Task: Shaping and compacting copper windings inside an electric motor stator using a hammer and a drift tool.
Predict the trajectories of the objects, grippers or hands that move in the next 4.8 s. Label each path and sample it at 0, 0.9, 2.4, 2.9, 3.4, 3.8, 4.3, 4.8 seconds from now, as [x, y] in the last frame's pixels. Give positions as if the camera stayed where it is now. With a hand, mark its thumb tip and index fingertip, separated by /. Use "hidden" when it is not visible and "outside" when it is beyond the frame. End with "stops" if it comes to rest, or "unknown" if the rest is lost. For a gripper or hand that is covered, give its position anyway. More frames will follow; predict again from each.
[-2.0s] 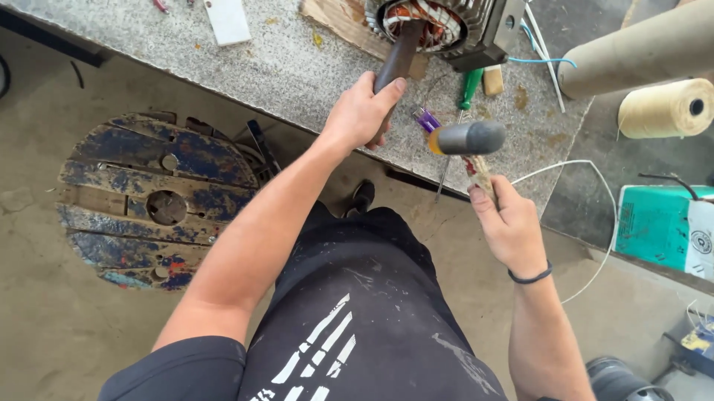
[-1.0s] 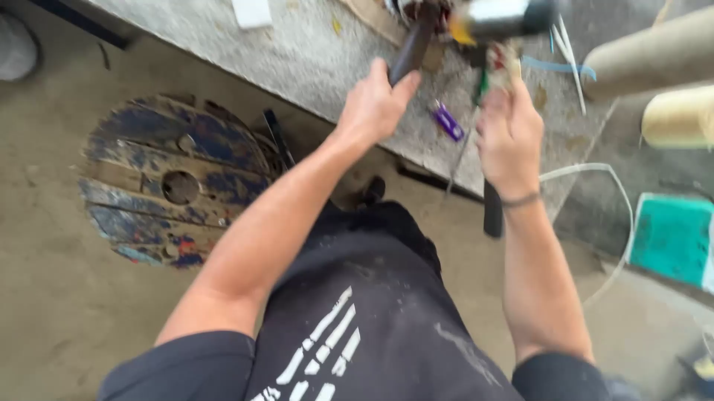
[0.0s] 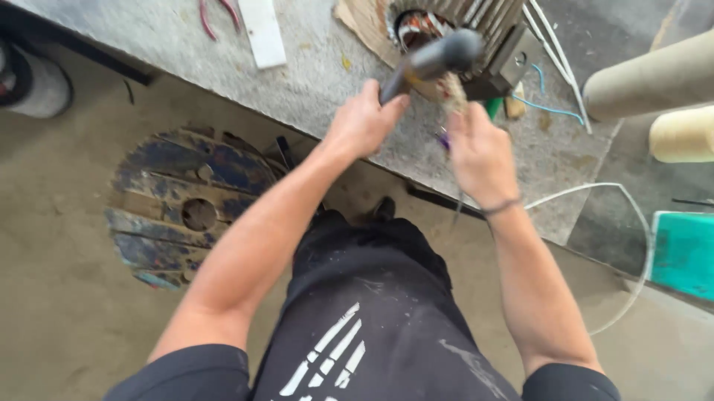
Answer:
soft-faced hammer with yellow and black tips: [455, 95] [599, 86] [583, 126] [585, 110] [565, 158] [579, 137] [513, 80] outside
dark brown tapered drift tool: [393, 87] [299, 19] [368, 96] [370, 105] [394, 22] [393, 28] [390, 32] [386, 40]
finned electric motor stator with copper windings: [463, 25] [463, 25] outside outside stops
left hand: [402, 87]/[379, 98] [293, 41]/[269, 27] outside [338, 144]/[345, 97] [385, 87]/[379, 69] [391, 52]/[395, 66] [400, 69]/[400, 69] [392, 59]/[396, 77]
right hand: [452, 102]/[460, 123] [579, 84]/[598, 65] outside [574, 107]/[593, 101] [552, 167]/[569, 163] [574, 158]/[561, 153] [524, 115]/[523, 102] [510, 53]/[514, 25]

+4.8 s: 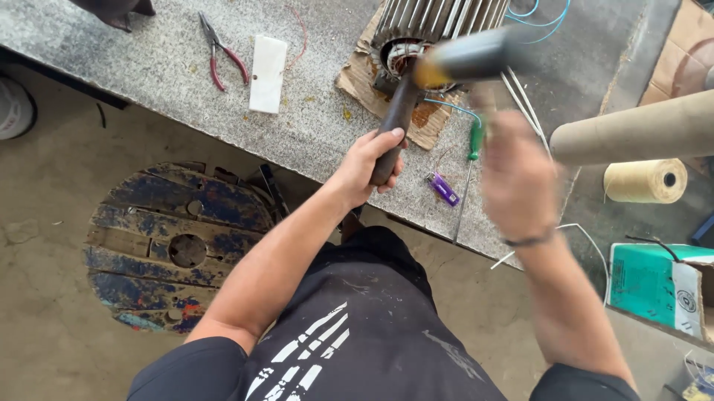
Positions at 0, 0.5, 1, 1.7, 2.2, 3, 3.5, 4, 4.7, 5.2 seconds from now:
soft-faced hammer with yellow and black tips: [491, 102] [482, 102] [530, 145] [487, 102] [528, 148] [584, 118] [466, 118] [535, 171] [519, 147] [528, 186]
dark brown tapered drift tool: [396, 123] [392, 112] [395, 121] [387, 114] [389, 148] [392, 115] [391, 124] [300, 125] [298, 99] [292, 101]
left hand: [399, 135]/[400, 147] [395, 130]/[403, 148] [398, 140]/[407, 144] [392, 123]/[396, 147] [388, 158]/[392, 176] [394, 121]/[400, 144] [398, 124]/[405, 144] [311, 150]/[289, 148] [300, 129]/[276, 98] [421, 59]/outside
right hand: [503, 141]/[505, 119] [488, 137]/[486, 115] [530, 167]/[527, 154] [490, 136]/[498, 97] [504, 165]/[501, 156] [541, 133]/[562, 95] [465, 141]/[470, 105] [519, 178]/[535, 164] [493, 126]/[530, 92] [446, 73]/[502, 46]

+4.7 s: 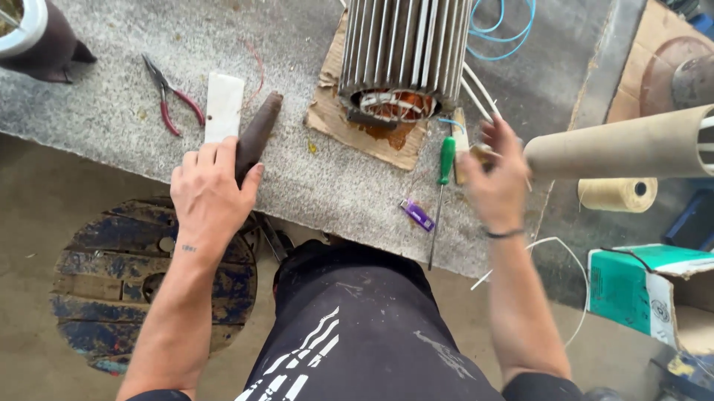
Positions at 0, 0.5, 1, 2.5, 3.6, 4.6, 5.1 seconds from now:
soft-faced hammer with yellow and black tips: [491, 165] [502, 203] [502, 203] [502, 203] [511, 192] [477, 211] [429, 181]
dark brown tapered drift tool: [252, 143] [241, 154] [241, 154] hidden [394, 165] [375, 170] [365, 162]
finned electric motor stator with copper windings: [404, 47] [405, 48] [400, 48] [402, 88] [406, 110] stops
left hand: [260, 168]/[231, 138] [374, 102]/[348, 35] [339, 58]/[332, 11] [368, 72]/[363, 34] [387, 196]/[371, 170] [375, 181]/[366, 178] [372, 179]/[359, 183]
right hand: [460, 154]/[495, 117] [407, 104]/[461, 75] [409, 105]/[460, 71] [465, 110]/[459, 90] [498, 211]/[512, 198] [465, 239]/[456, 230] [439, 217]/[444, 205]

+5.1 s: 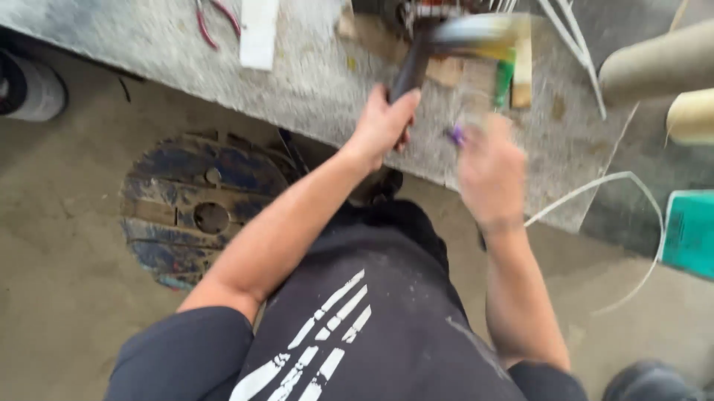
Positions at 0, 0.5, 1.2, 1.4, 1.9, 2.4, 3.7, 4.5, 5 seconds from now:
soft-faced hammer with yellow and black tips: [480, 95] [519, 125] [498, 94] [526, 93] [530, 120] [538, 107] [589, 145] [580, 152] [575, 156]
dark brown tapered drift tool: [408, 76] [421, 91] [416, 92] [415, 75] [421, 87] [441, 98] [376, 104] outside outside
finned electric motor stator with copper windings: [441, 9] [441, 9] [441, 9] [441, 9] [441, 9] [441, 9] [441, 9] outside outside
left hand: [414, 102]/[401, 111] [413, 97]/[420, 114] [419, 104]/[413, 124] [420, 94]/[415, 113] [419, 99]/[420, 115] [442, 107]/[435, 126] [367, 133]/[373, 128] [422, 22]/[443, 5] outside
right hand: [489, 139]/[496, 128] [513, 149]/[506, 151] [505, 127]/[517, 96] [523, 128]/[534, 100] [530, 144]/[535, 118] [543, 128]/[559, 94] [580, 170]/[600, 141] outside outside

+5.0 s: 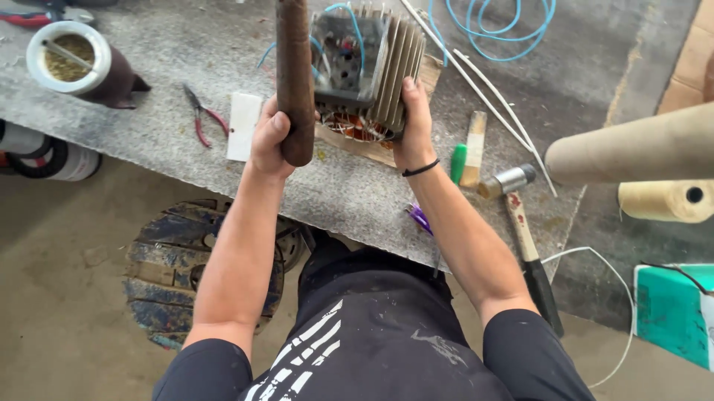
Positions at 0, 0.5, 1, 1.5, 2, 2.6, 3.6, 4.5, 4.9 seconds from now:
soft-faced hammer with yellow and black tips: [521, 228] [521, 228] [521, 228] [518, 213] [383, 176] [450, 199] [479, 206] [448, 172] [465, 172]
dark brown tapered drift tool: [295, 78] [309, 155] [344, 181] [343, 172] [339, 178] [347, 179] [365, 178] [383, 178] [378, 173]
finned electric motor stator with copper windings: [366, 71] [371, 89] [354, 119] stops
left hand: [285, 120]/[310, 101] [307, 196]/[306, 184] [338, 186]/[341, 198] [343, 182]/[343, 194] [345, 186]/[341, 201] [345, 182]/[346, 191] [368, 187]/[363, 193] [394, 188]/[379, 194] [397, 193]/[379, 200]
right hand: [411, 80]/[399, 68] [425, 88]/[415, 68] [487, 158]/[513, 130] [512, 224]/[527, 218] [410, 193]/[414, 193] [442, 206]/[442, 215] [475, 219]/[477, 235] [453, 191]/[459, 192] [474, 193]/[482, 202]

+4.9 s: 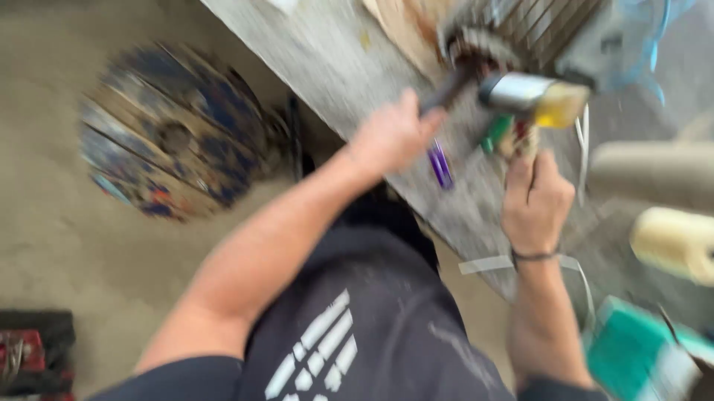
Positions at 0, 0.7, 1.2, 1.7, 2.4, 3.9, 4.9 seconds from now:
soft-faced hammer with yellow and black tips: [524, 145] [547, 206] [554, 225] stops
dark brown tapered drift tool: [435, 100] [333, 45] [326, 17] [326, 17] [326, 17] hidden hidden
finned electric motor stator with copper windings: [524, 28] [524, 28] [540, 28] [502, 22] outside outside outside
left hand: [446, 130]/[417, 136] [334, 71]/[307, 47] [489, 73]/outside [458, 51]/outside [443, 57]/outside outside outside
right hand: [528, 166]/[527, 184] [545, 207]/[566, 199] [504, 105]/[614, 112] [455, 74]/[523, 85] [443, 73]/[535, 39] outside outside/[589, 6]

